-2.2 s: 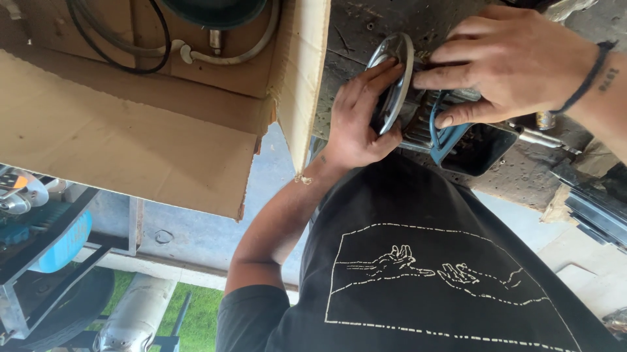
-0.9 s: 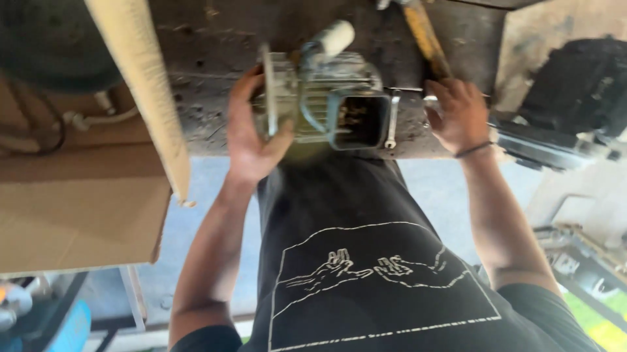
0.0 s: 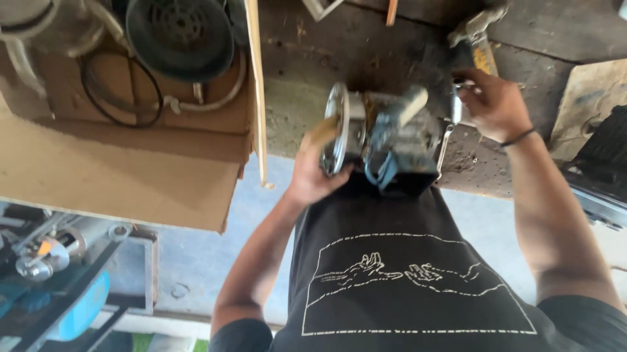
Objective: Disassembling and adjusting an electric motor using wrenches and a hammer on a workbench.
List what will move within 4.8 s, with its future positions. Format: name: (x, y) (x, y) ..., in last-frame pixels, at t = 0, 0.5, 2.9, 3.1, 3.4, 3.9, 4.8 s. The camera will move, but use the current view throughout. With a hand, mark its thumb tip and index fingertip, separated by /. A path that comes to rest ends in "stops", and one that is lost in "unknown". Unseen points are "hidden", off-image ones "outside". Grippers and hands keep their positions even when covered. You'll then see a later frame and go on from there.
finned electric motor with blue terminal box: (384, 135) (388, 135) (370, 146) stops
T-handle socket wrench: hidden hidden hidden outside (324, 299) (361, 254) (362, 244)
left hand: (351, 164)/(337, 129) (340, 109)/(348, 63) (339, 276)/(354, 257) (357, 302)/(391, 287) (324, 293)/(335, 282) (334, 255)/(346, 253) (338, 223)/(346, 232)
right hand: (463, 86)/(454, 74) (444, 103)/(434, 89) unknown

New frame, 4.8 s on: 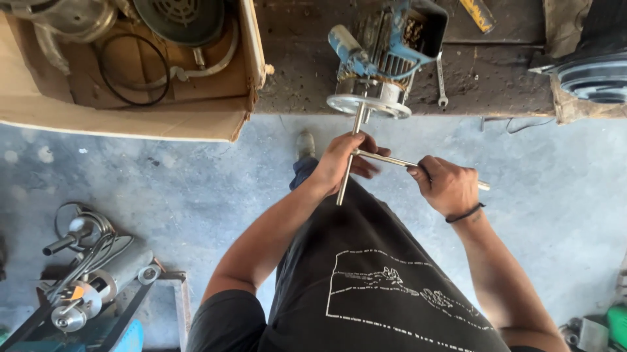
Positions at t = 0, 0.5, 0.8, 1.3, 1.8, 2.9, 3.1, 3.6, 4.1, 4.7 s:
yellow-handled hammer: (476, 13) (476, 13) (476, 13) (476, 13) hidden hidden (502, 48) (297, 242) (308, 217) (478, 97)
T-handle socket wrench: (394, 161) (385, 169) (383, 168) (376, 166) (369, 165) (368, 164) (364, 159) (363, 156) (363, 151) (337, 167)
left hand: (364, 135)/(373, 145) (361, 136)/(366, 152) (360, 135)/(366, 150) (355, 124)/(363, 134) (346, 117)/(356, 126) (335, 122)/(338, 141) (325, 116)/(328, 134) (325, 116)/(330, 135) (324, 111)/(330, 130) (295, 182)/(279, 200)
right hand: (409, 166)/(425, 175) (403, 173)/(417, 181) (400, 173)/(414, 180) (394, 172)/(403, 175) (395, 172)/(395, 163) outside (491, 56)/(512, 69) (312, 246)/(319, 231) (321, 233)/(329, 218) (471, 125)/(481, 120)

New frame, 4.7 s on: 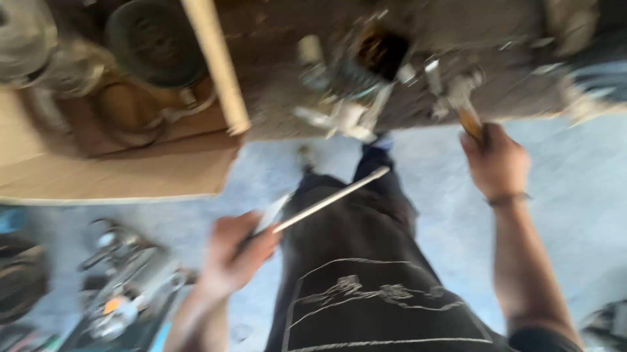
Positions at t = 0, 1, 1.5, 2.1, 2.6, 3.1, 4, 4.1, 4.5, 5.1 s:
finned electric motor with blue terminal box: (358, 78) (358, 78) (358, 78) (358, 88) (359, 82) (354, 80) (357, 75) (356, 74) (356, 54) (360, 56)
yellow-handled hammer: (468, 110) outside outside outside outside outside outside outside outside outside
T-handle socket wrench: (318, 205) outside outside stops
chrome socket: (406, 73) (406, 73) hidden hidden (443, 28) hidden hidden hidden hidden hidden
left hand: (271, 233)/(256, 252) outside (322, 7)/outside (336, 106)/(281, 83) (325, 95)/(306, 37) (379, 126)/(372, 96) (352, 88)/(292, 67) (344, 82)/(293, 63) (338, 35)/outside outside
right hand: (461, 141)/(473, 134) (477, 90)/(470, 77) (450, 54)/(446, 47) (416, 26)/(408, 21) (419, 24)/(412, 23) (404, 63)/(398, 48) (479, 9)/outside (481, 8)/outside outside outside

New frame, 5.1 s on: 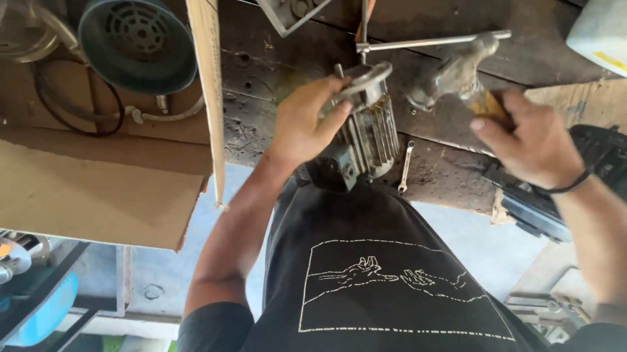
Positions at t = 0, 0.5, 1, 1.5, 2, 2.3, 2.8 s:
finned electric motor with blue terminal box: (358, 132) (344, 106) (342, 104) (346, 107) (354, 123) (368, 125) (371, 139)
yellow-handled hammer: (475, 93) (394, 48) (391, 54) (396, 25) (438, 33) (465, 118) (460, 141)
left hand: (351, 104)/(346, 88) (314, 85)/(317, 89) (312, 85)/(316, 88) (317, 92)/(319, 97) (326, 100)/(331, 93) (358, 133)/(351, 107) (353, 139)/(354, 106)
right hand: (474, 123)/(494, 128) (405, 60)/(403, 35) (406, 61)/(403, 38) (414, 48)/(420, 34) (436, 60)/(452, 37) (452, 136)/(459, 127) (452, 158)/(455, 148)

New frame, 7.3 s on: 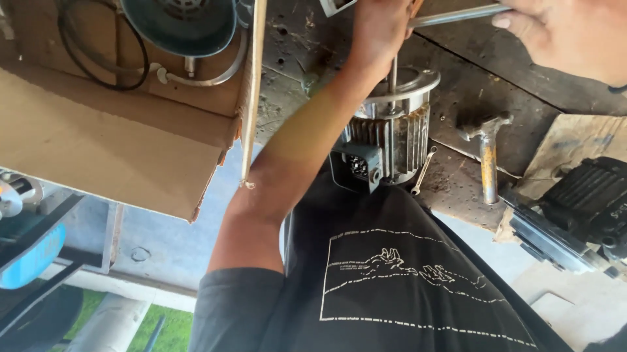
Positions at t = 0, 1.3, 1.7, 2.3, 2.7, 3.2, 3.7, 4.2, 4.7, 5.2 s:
finned electric motor with blue terminal box: (387, 132) (398, 128) (395, 133) (393, 130) (392, 130) (392, 130) (399, 128) (395, 125) (395, 127) (392, 129)
T-handle socket wrench: (456, 16) hidden hidden (495, 91) (492, 85) (493, 84) (481, 67) (486, 76) stops
small combination wrench: (424, 170) (424, 170) (424, 170) (424, 170) (424, 170) (424, 170) (424, 170) (421, 174) (477, 163) (428, 126)
left hand: outside (401, 98)/(399, 63) (392, 108)/(408, 100) (401, 100)/(410, 103) (394, 94)/(406, 101) (387, 95)/(408, 99) (382, 119)/(383, 106) (377, 118)/(389, 101) (376, 119)/(386, 104) (369, 120)/(382, 98)

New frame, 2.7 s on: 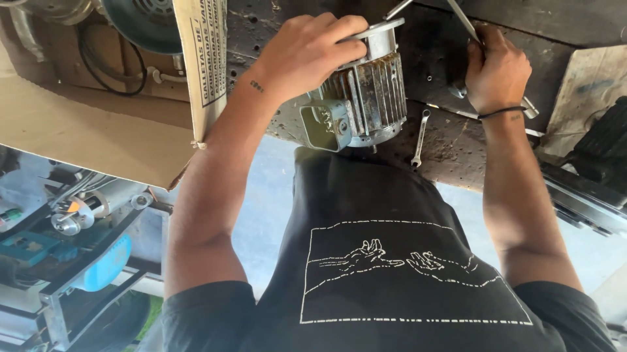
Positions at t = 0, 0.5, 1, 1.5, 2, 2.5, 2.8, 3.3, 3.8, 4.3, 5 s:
T-handle socket wrench: (462, 20) (464, 19) (452, 5) (453, 12) stops
small combination wrench: (420, 138) (420, 138) (420, 138) (417, 140) (461, 109) (380, 69) (393, 51) (383, 70) (420, 57) (445, 55) (376, 72)
left hand: (341, 44)/(352, 47) (337, 47)/(356, 45) (324, 67)/(326, 55) (321, 68)/(336, 51) (317, 67)/(330, 53) (313, 71)/(325, 47) (316, 73)/(328, 48) (316, 78)/(328, 49) (315, 76)/(328, 49) (319, 77)/(334, 47) (322, 77)/(334, 44)
right hand: (475, 42)/(475, 24) (478, 42)/(475, 24) (472, 34)/(474, 27) (426, 113)/(434, 120) (434, 111)/(439, 108) (354, 62)/(368, 59) (371, 41)/(381, 42) (362, 60)/(371, 59) (407, 41)/(407, 55) (421, 38)/(416, 48) (367, 68)/(360, 51)

